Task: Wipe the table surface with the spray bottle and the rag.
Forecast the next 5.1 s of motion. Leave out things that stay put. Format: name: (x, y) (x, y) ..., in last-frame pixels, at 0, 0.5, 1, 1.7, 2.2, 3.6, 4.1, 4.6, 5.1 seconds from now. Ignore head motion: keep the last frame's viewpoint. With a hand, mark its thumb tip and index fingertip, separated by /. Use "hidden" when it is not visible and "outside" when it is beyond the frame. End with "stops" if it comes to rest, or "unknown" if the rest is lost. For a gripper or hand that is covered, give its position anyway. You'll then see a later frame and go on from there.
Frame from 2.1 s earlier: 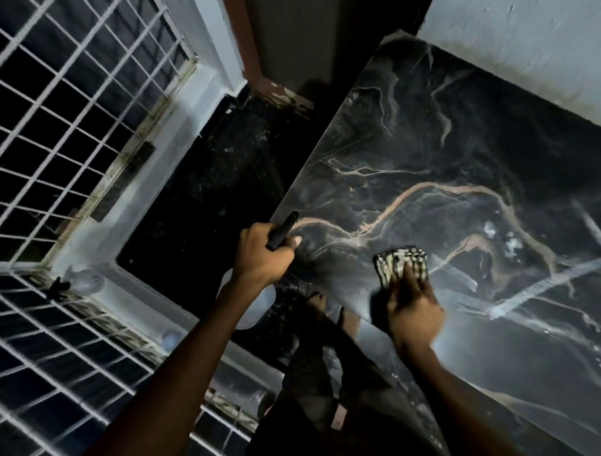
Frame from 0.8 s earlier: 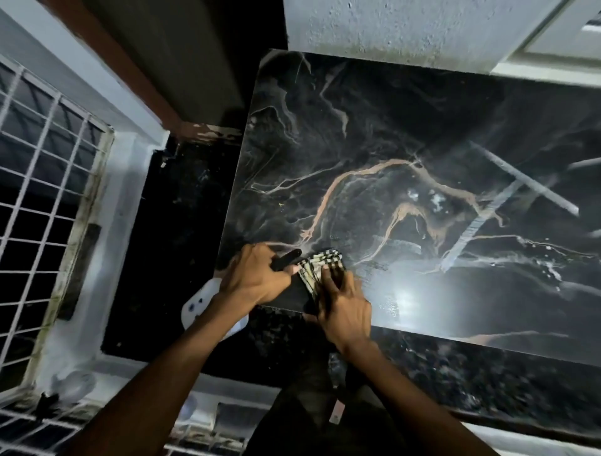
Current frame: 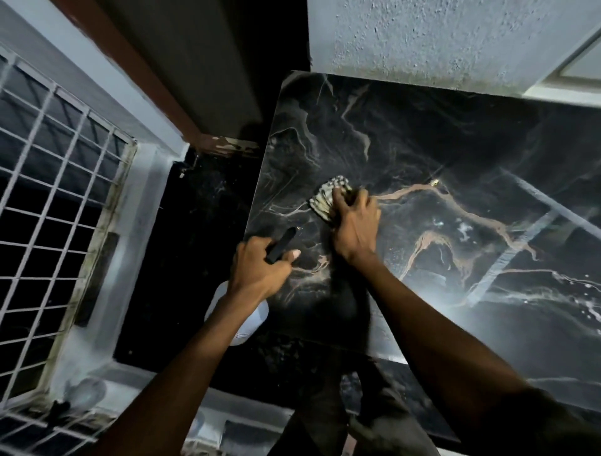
white spray bottle with black nozzle: (248, 308) (234, 315) (281, 303) (360, 285) (392, 284) (408, 285) (407, 295) (402, 313) (463, 326)
black and white checkered rag: (332, 198) (331, 190) (385, 246) (410, 318) (473, 229) (562, 203) (499, 305) hidden hidden
left hand: (297, 251)/(279, 267) (272, 250)/(264, 266) (334, 255)/(319, 268) (436, 253)/(413, 264) (455, 251)/(440, 258) (450, 234)/(439, 245) (453, 250)/(448, 259) (492, 333)/(467, 332) (556, 390)/(529, 372)
right hand: (336, 222)/(338, 189) (345, 206)/(332, 182) (398, 269)/(384, 240) (416, 352)/(408, 311) (484, 248)/(477, 222) (555, 224)/(572, 201) (514, 338)/(509, 300) (422, 356)/(425, 333) (436, 356)/(442, 329)

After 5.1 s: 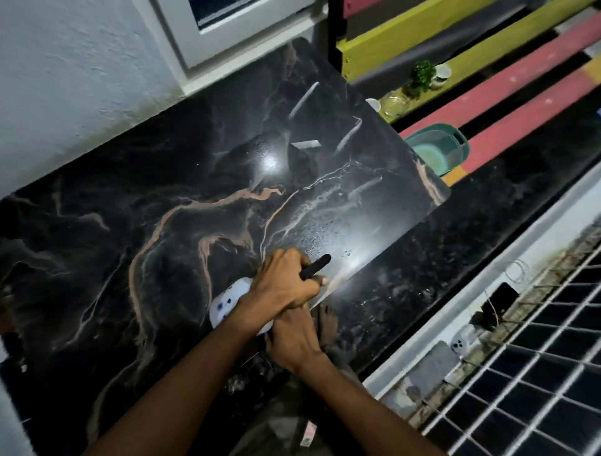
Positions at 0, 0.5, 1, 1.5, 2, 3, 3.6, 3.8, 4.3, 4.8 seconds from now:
white spray bottle with black nozzle: (240, 297) (277, 262) (305, 245) (308, 245) (303, 243) (303, 267) (251, 290) (255, 282) (281, 213) (293, 176)
black and white checkered rag: hidden hidden (318, 267) (399, 169) (361, 197) (368, 210) (391, 197) (354, 202) (358, 184) (364, 175)
left hand: (326, 276)/(303, 282) (361, 242)/(339, 249) (362, 194)/(345, 207) (345, 174)/(325, 199) (332, 181)/(323, 198) (329, 205)/(320, 222) (282, 222)/(271, 241) (285, 215)/(275, 234) (325, 171)/(307, 184) (344, 144)/(331, 151)
right hand: (266, 325)/(256, 302) (280, 335)/(273, 313) (327, 281)/(317, 258) (403, 192)/(406, 166) (376, 212)/(368, 191) (366, 237)/(372, 210) (396, 215)/(403, 196) (355, 224)/(363, 204) (378, 202)/(362, 179) (385, 195)/(367, 169)

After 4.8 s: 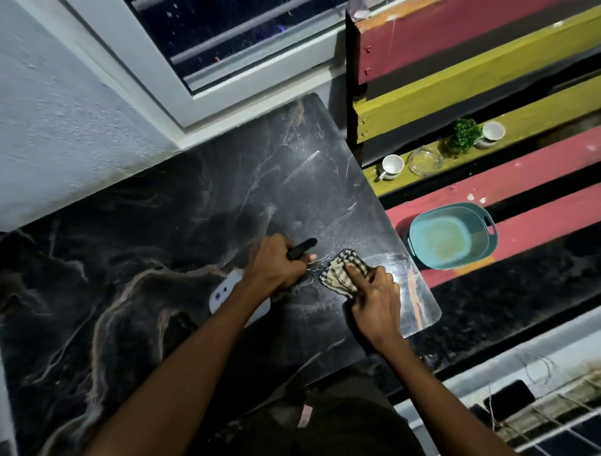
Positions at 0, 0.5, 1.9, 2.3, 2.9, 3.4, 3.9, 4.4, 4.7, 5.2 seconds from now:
white spray bottle with black nozzle: (240, 291) (242, 283) (215, 303) (220, 301) (230, 298) (223, 304) (179, 320) (192, 292) (201, 266) (216, 204)
black and white checkered rag: (344, 273) (346, 270) (269, 311) (303, 241) (326, 225) (322, 257) (226, 225) (338, 185) (256, 185) (299, 248)
left hand: (312, 254)/(290, 268) (301, 226)/(283, 242) (238, 240)/(233, 253) (247, 236)/(240, 251) (257, 233)/(249, 245) (244, 240)/(238, 253) (193, 258)/(185, 274) (210, 227)/(206, 242) (222, 206)/(217, 222) (281, 160)/(258, 170)
right hand: (360, 302)/(348, 267) (360, 300)/(350, 264) (286, 329)/(264, 305) (311, 271)/(307, 236) (343, 223)/(332, 222) (333, 258)/(337, 240) (206, 238)/(221, 205) (332, 188)/(351, 167) (241, 190)/(257, 166) (294, 249)/(302, 222)

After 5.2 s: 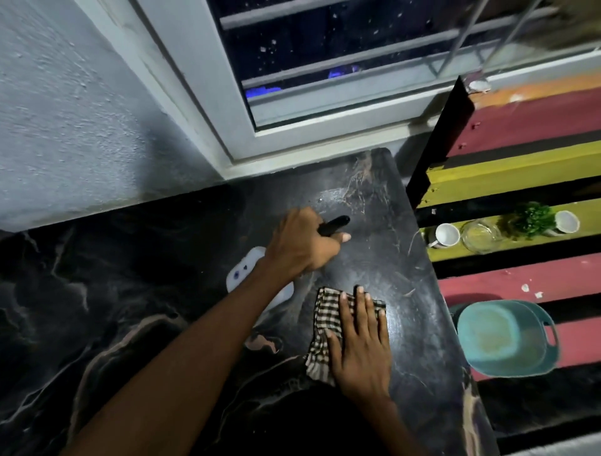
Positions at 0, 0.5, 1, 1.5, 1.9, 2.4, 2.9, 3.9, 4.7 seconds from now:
white spray bottle with black nozzle: (261, 273) (243, 283) (233, 276) (197, 296) (174, 313) (124, 356) (92, 373) (94, 455) outside
black and white checkered rag: (340, 331) (366, 177) (387, 205) (248, 198) (373, 204) (209, 269) (172, 227) (158, 329) (232, 358)
left hand: (348, 235)/(319, 243) (284, 214)/(270, 230) (265, 205)/(255, 222) (224, 217)/(219, 229) (194, 232)/(189, 250) (141, 270)/(140, 288) (102, 287)/(102, 304) (108, 358)/(104, 377) (121, 383)/(122, 398)
right hand: (333, 331)/(348, 298) (337, 164)/(375, 161) (365, 205)/(389, 184) (219, 226)/(225, 198) (344, 201)/(376, 186) (203, 289)/(205, 254) (153, 246)/(177, 212) (128, 386)/(141, 335) (207, 386)/(224, 335)

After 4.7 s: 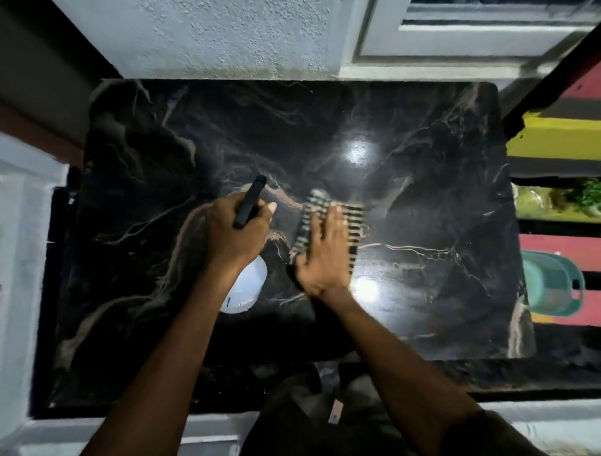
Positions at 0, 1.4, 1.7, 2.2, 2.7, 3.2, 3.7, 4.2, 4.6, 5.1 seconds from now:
white spray bottle with black nozzle: (244, 278) (408, 336) (428, 331) (420, 308) (359, 334) (220, 403) (158, 394) (135, 368) (146, 346) (155, 313)
black and white checkered rag: (329, 230) (509, 283) (471, 319) (470, 218) (468, 267) (391, 264) (353, 277) (236, 306) (265, 202) (305, 212)
left hand: (270, 204)/(267, 218) (455, 281)/(444, 293) (474, 280)/(463, 292) (455, 252)/(447, 264) (397, 266)/(381, 276) (274, 321)/(256, 336) (205, 316)/(191, 326) (170, 284)/(161, 296) (169, 265)/(158, 280) (171, 239)/(163, 250)
right hand: (303, 249)/(324, 210) (476, 293)/(506, 262) (446, 348)/(460, 303) (439, 232)/(454, 200) (447, 291)/(459, 250) (363, 283)/(384, 243) (323, 296)/(345, 258) (235, 350)/(216, 309) (239, 226)/(248, 188) (295, 248)/(288, 208)

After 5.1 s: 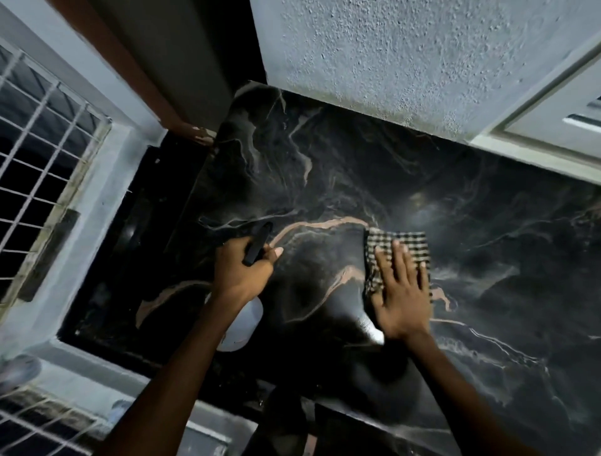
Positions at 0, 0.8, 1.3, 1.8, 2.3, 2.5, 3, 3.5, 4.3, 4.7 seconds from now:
white spray bottle with black nozzle: (242, 316) (236, 285) (219, 249) (176, 231) (172, 245) (185, 251) (212, 278) (238, 320) (268, 362) (294, 371)
black and white checkered rag: (397, 263) (373, 187) (356, 217) (231, 187) (256, 130) (244, 206) (336, 225) (335, 291) (358, 312) (396, 351)
left hand: (274, 249)/(267, 259) (261, 216)/(258, 225) (249, 184)/(242, 197) (203, 166)/(195, 179) (201, 180)/(193, 193) (212, 191)/(202, 203) (245, 209)/(238, 222) (267, 249)/(261, 259) (310, 284)/(300, 297) (355, 307)/(340, 320)
right hand: (375, 295)/(380, 253) (345, 208)/(361, 174) (338, 250)/(343, 214) (212, 236)/(209, 203) (237, 159)/(246, 128) (233, 246)/(228, 208) (325, 228)/(343, 201) (319, 306)/(332, 272) (380, 311)/(392, 288) (400, 366)/(411, 305)

